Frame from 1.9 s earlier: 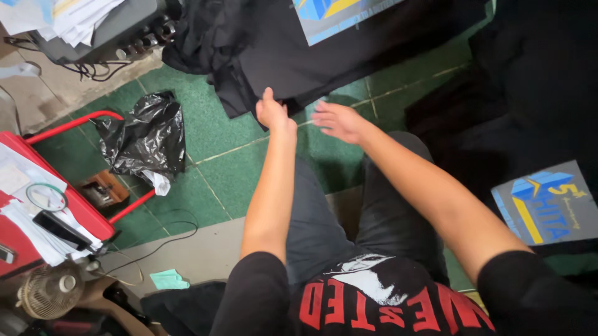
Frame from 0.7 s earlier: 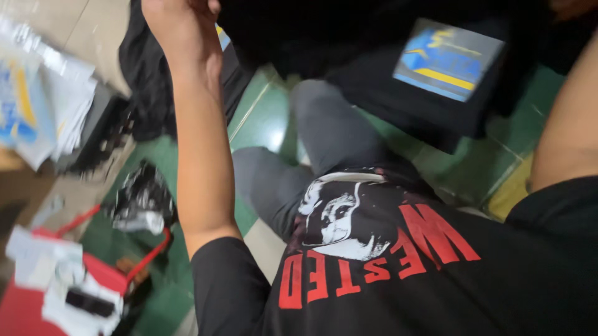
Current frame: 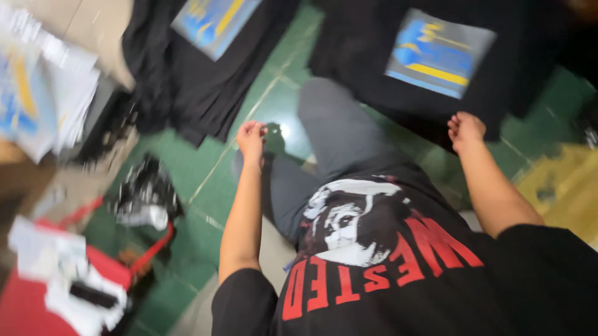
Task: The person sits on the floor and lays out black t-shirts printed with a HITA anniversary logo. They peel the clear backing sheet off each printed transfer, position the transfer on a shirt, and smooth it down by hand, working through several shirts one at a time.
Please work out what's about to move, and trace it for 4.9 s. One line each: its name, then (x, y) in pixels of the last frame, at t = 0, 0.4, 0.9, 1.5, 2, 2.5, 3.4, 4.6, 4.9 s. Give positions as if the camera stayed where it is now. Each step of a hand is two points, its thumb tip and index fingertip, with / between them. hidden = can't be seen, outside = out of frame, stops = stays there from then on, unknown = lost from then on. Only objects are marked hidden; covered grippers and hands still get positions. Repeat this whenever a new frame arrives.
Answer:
black HITA t-shirt: (206, 42) (206, 42) (199, 19) (200, 0) outside (509, 1) outside stops
black HITA t-shirt: hidden hidden hidden hidden (197, 14) (197, 14) (197, 14) (215, 29) (215, 25)
left hand: (259, 116)/(257, 115) (207, 119)/(206, 119) (193, 94)/(189, 102) (180, 96)/(174, 97) (98, 33)/(95, 21) outside (214, 116)/(208, 118) (178, 107)/(169, 104) (185, 106)/(171, 112)
right hand: (456, 106)/(456, 107) (311, 22)/(311, 22) outside outside outside outside (274, 38)/(278, 36) outside outside

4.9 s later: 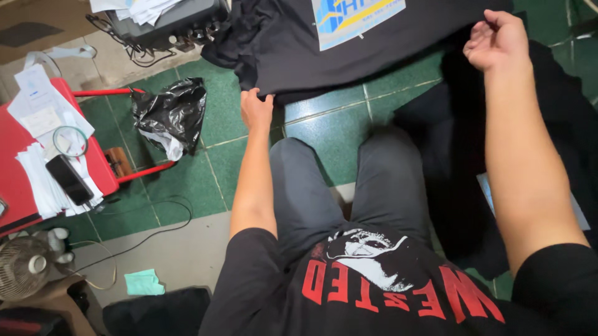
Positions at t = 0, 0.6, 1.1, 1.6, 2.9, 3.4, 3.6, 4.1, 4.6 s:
black HITA t-shirt: (350, 33) (459, 137) (550, 224) (518, 195) (518, 195) (518, 195) (518, 195) hidden hidden
black HITA t-shirt: hidden (328, 93) (328, 93) (328, 93) (348, 34) (506, 68) (515, 116) (526, 181) (526, 181)
clear transfer backing sheet: hidden (337, 59) (337, 59) (337, 59) (347, 25) (427, 106) (457, 136) (530, 209) (530, 209)
clear transfer backing sheet: (358, 17) (476, 125) (589, 228) (545, 209) (545, 209) (545, 209) (545, 209) hidden hidden

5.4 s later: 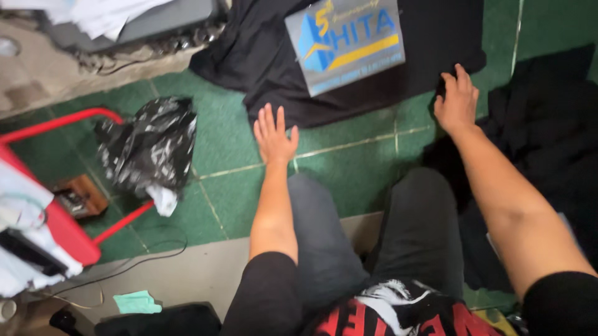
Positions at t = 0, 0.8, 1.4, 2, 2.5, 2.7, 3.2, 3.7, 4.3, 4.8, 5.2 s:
black HITA t-shirt: (346, 51) (344, 41) (346, 58) (347, 93) stops
clear transfer backing sheet: (346, 42) (346, 42) (346, 42) (346, 42) (346, 42) (346, 42) (353, 84) (340, 78) (268, 78) (217, 192) (207, 208)
left hand: (298, 122)/(280, 99) (290, 138)/(274, 116) (283, 121)/(277, 118) (302, 131)/(299, 126) (397, 125)/(393, 116) (398, 124)/(395, 113) (383, 107)/(380, 106) (323, 86)/(318, 87) (225, 108)/(224, 109) (214, 236)/(206, 239) (201, 248)/(199, 243)
right hand: (436, 94)/(442, 70) (438, 93)/(443, 78) (433, 100)/(435, 92) (397, 131)/(407, 112) (385, 130)/(422, 91) (382, 133)/(418, 93) (381, 130)/(416, 93) (381, 131)/(417, 95) (381, 132)/(419, 95) (408, 123)/(433, 93) (453, 207)/(476, 191)

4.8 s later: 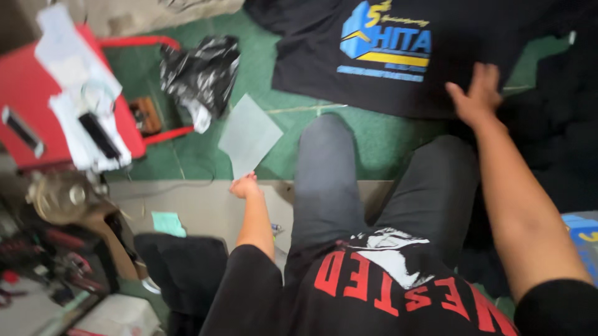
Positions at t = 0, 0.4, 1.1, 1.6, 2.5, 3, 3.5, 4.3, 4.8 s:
black HITA t-shirt: (565, 187) (565, 187) (565, 187) (505, 245) (557, 269) (553, 165) (479, 12) (392, 64) (392, 64)
clear transfer backing sheet: (249, 136) (240, 151) (248, 155) stops
clear transfer backing sheet: (581, 238) (581, 238) (581, 238) (581, 238) (566, 240) hidden hidden (388, 61) (388, 61)
left hand: (239, 174)/(232, 176) (227, 185)/(227, 182) (362, 161)/(362, 153) (356, 160)/(355, 153) (466, 251)/(479, 230) (447, 133)/(472, 123) outside (391, 120)/(393, 112) (422, 109)/(421, 99)
right hand: (443, 89)/(478, 61) (480, 188)/(510, 174) (511, 276)/(526, 290) (524, 300)/(522, 298) outside unknown

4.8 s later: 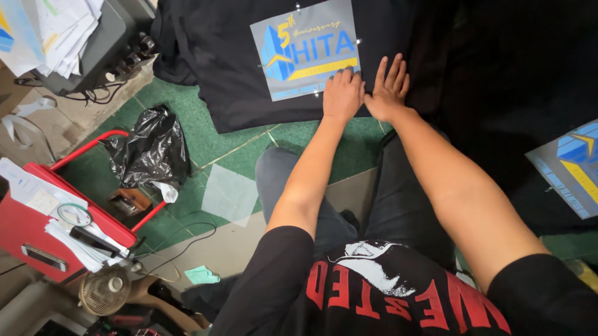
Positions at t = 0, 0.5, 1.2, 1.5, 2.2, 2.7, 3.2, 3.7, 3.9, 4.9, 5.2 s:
black HITA t-shirt: (551, 140) (551, 140) (551, 140) (551, 140) (551, 140) (551, 140) (551, 140) (523, 155) (518, 159) (553, 200) (415, 209)
clear transfer backing sheet: (306, 49) (305, 52) (291, 49) (251, 54) (219, 205) (248, 233) stops
clear transfer backing sheet: (570, 168) (570, 168) (570, 168) (570, 168) (570, 168) (570, 168) (570, 168) (573, 176) (567, 177) (587, 244) (462, 272)
left hand: (366, 80)/(360, 71) (346, 69)/(345, 67) (271, 64)/(269, 64) (221, 83)/(220, 82) (216, 235)/(216, 234) (211, 198)/(201, 203) (421, 147)/(417, 133) (481, 111)/(468, 110) (482, 115)/(456, 109) outside outside

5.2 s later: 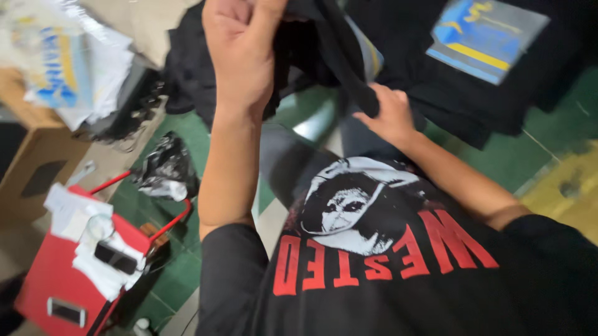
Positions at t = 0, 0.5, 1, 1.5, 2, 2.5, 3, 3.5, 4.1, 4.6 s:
black HITA t-shirt: (327, 47) (268, 24) (213, 3) (260, 49) (254, 46) stops
clear transfer backing sheet: (367, 51) (312, 45) (279, 42) (256, 39) (257, 46) (257, 46) (256, 47) (251, 50) (232, 63) (201, 122)

